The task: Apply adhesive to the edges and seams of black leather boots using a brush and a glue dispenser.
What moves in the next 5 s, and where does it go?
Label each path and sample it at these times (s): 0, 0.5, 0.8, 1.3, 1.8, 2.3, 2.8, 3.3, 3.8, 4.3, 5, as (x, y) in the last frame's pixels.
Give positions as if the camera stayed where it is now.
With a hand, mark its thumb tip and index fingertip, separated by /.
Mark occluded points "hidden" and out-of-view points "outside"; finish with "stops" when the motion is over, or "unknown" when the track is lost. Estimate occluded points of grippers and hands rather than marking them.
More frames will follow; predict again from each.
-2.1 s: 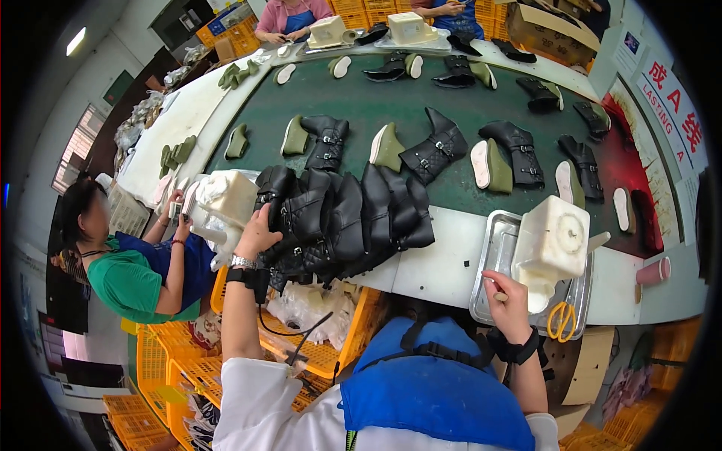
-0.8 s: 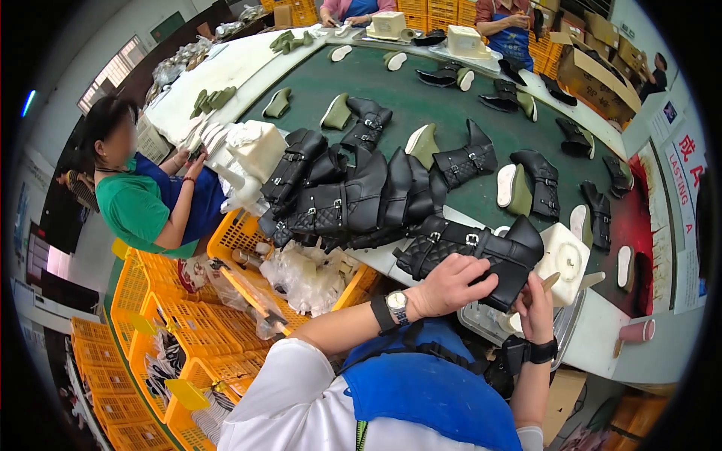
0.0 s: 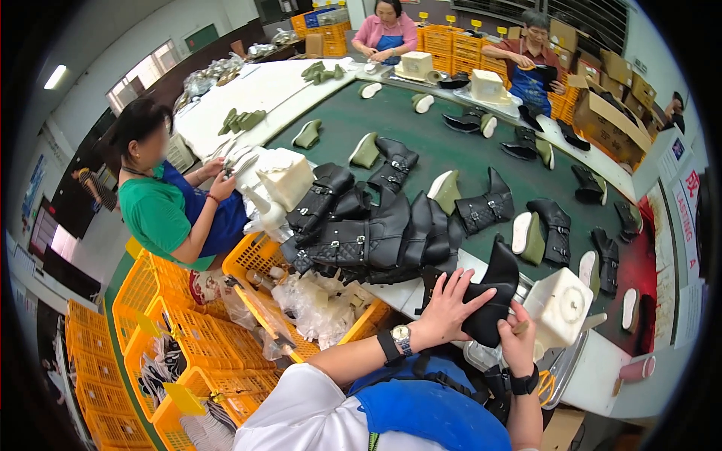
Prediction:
black buckled leather boot upper: (479, 295) (491, 296) (518, 300) (536, 324) (510, 312) (500, 320) (499, 331) (510, 357) (492, 351) (512, 363) (520, 365)
wooden-handled glue brush: (513, 319) (506, 326) (517, 326) (559, 323) (585, 374) (551, 371) (555, 379) (601, 375) (582, 370) (577, 347) (585, 346)
left hand: (469, 336)/(494, 289) (467, 337)/(492, 291) (483, 329)/(518, 296) (510, 343)/(539, 306) (494, 325)/(512, 309) (486, 335)/(502, 309) (466, 346)/(497, 325) (510, 331)/(533, 297) (503, 268)/(502, 243) (490, 371)/(520, 347) (492, 363)/(527, 359)
right hand: (500, 324)/(507, 302) (496, 328)/(499, 315) (516, 333)/(530, 315) (556, 323)/(554, 327) (590, 362)/(573, 358) (547, 367)/(545, 370) (550, 375)/(548, 380) (596, 376)/(598, 368) (574, 369)/(576, 362) (572, 347)/(572, 346) (582, 345)/(580, 349)

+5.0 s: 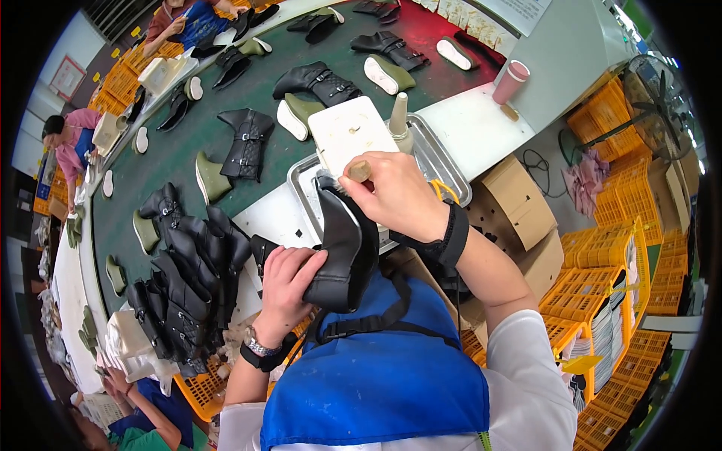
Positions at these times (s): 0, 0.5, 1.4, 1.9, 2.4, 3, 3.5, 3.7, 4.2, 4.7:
black buckled leather boot upper: (333, 257) (309, 240) (289, 227) (274, 219) (267, 224) (276, 228) (267, 249) (269, 268) (287, 288) (301, 297)
wooden-handled glue brush: (355, 175) (364, 176) (347, 204) (344, 224) (342, 219) (333, 220) (385, 192) (379, 207) (406, 180) (305, 251)
left hand: (314, 283)/(324, 253) (301, 270)/(300, 234) (289, 259)/(282, 223) (273, 244)/(264, 216) (272, 246)/(260, 227) (272, 257)/(273, 229) (273, 270)/(244, 217) (261, 292)/(271, 245) (260, 310)/(290, 269) (272, 311)/(312, 274)
right hand: (346, 181)/(356, 182) (348, 196)/(358, 193) (334, 212)/(340, 212) (327, 242)/(330, 239) (326, 223)/(328, 228) (320, 228)/(325, 221) (373, 196)/(374, 195) (369, 213)/(374, 210) (391, 186)/(389, 187) (290, 263)/(282, 253)

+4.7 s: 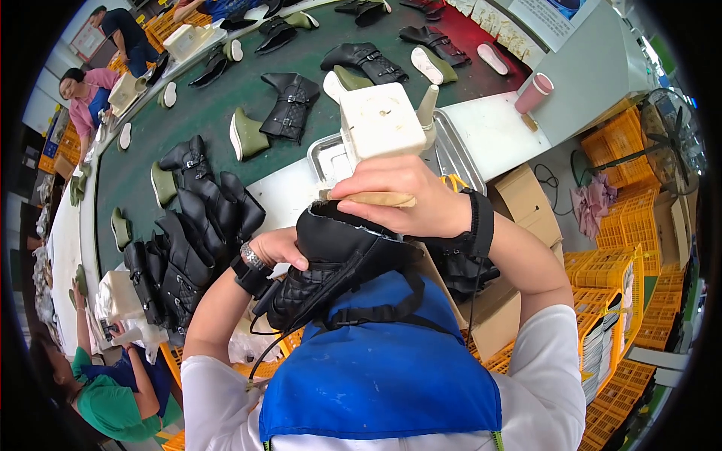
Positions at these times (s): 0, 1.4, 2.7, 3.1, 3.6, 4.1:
black buckled leather boot upper: (333, 262) (321, 267) (258, 184) (289, 163) (288, 161) (290, 157)
wooden-handled glue brush: (367, 198) (400, 184) (369, 230) (393, 195) (378, 195) hidden
left hand: (303, 271)/(344, 241) (286, 285)/(322, 248) (266, 208)/(254, 185) (283, 196)/(256, 168) (306, 195)/(242, 168) (275, 162)/(230, 164)
right hand: (347, 210)/(342, 198) (387, 196)/(388, 192) (350, 238)/(344, 233) (377, 205)/(370, 196) (361, 192)/(355, 184) (336, 210)/(333, 183)

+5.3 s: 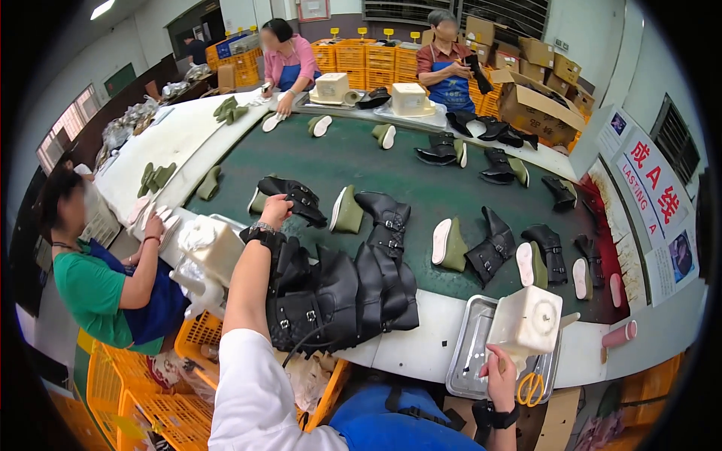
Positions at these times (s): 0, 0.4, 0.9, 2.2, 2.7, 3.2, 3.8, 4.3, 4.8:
black buckled leather boot upper: (316, 309) (316, 309) (319, 307) (438, 349) (441, 369) (449, 389) (447, 392) (472, 399) (469, 394)
wooden-handled glue brush: (501, 363) (486, 358) (484, 363) (536, 381) (520, 372) (560, 371) (558, 384) (542, 354) (547, 360)
left hand: (291, 203)/(291, 195) (291, 204)/(286, 194) (319, 336)/(327, 283) (439, 377)/(446, 336) (436, 397)/(451, 360) (423, 413)/(459, 382) (410, 422)/(460, 386) (445, 422)/(492, 384) (444, 421)/(485, 376)
right hand: (489, 353)/(485, 343) (481, 353)/(476, 345) (474, 354)/(468, 346) (532, 377)/(529, 377) (516, 371)/(515, 378) (558, 370)/(554, 366) (549, 383)/(549, 378) (535, 365)/(537, 363) (542, 361)/(538, 365)

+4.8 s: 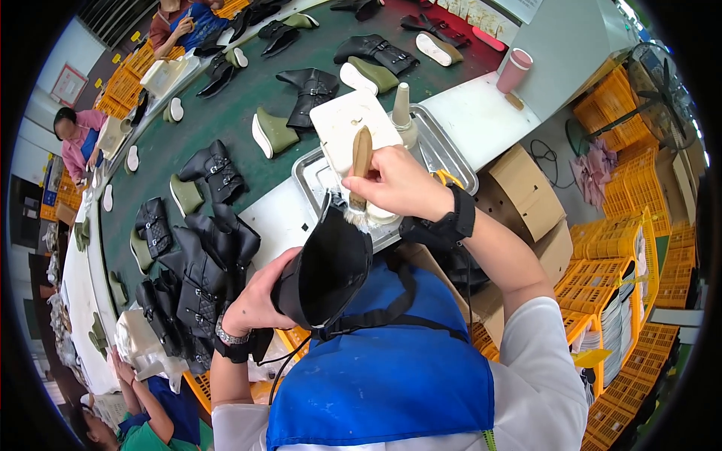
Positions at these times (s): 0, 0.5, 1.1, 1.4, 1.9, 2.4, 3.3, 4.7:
black buckled leather boot upper: (322, 273) (318, 280) (323, 283) (318, 280) (323, 284) (313, 282) (302, 285) (297, 286)
wooden-handled glue brush: (360, 175) (361, 167) (342, 193) (361, 167) (345, 179) (345, 194) (344, 193) (323, 186)
left hand: (306, 323)/(301, 250) (303, 341)/(303, 258) (298, 339)/(303, 263) (301, 329)/(304, 260) (303, 332)/(307, 265) (298, 333)/(295, 265) (291, 334)/(284, 268) (287, 331)/(279, 270)
right hand: (346, 184)/(360, 187) (349, 178)/(362, 180) (339, 205)/(351, 197) (346, 184)/(357, 183) (335, 188)/(352, 186) (340, 201)/(333, 198) (332, 204)/(333, 202) (301, 189)/(315, 196)

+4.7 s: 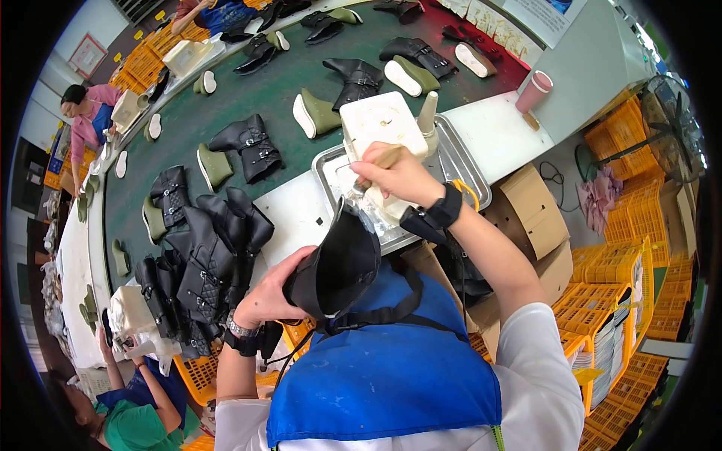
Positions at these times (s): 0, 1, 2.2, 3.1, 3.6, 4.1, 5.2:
black buckled leather boot upper: (334, 268) (327, 233) (310, 208) (300, 185) (275, 226) (309, 275) (307, 283)
wooden-handled glue brush: (373, 169) (379, 176) (376, 180) (382, 176) (409, 176) (363, 181) (368, 210)
left hand: (316, 316)/(316, 250) (322, 277)/(313, 222) (309, 246)/(302, 204) (295, 222)/(291, 180) (267, 254)/(272, 206) (267, 279)/(308, 252) (269, 293)/(313, 260)
right hand: (352, 170)/(363, 179) (363, 176)/(368, 177) (362, 184)/(364, 179) (372, 170)/(367, 182) (400, 179)/(404, 181) (354, 182)/(339, 177) (358, 220)/(352, 215)

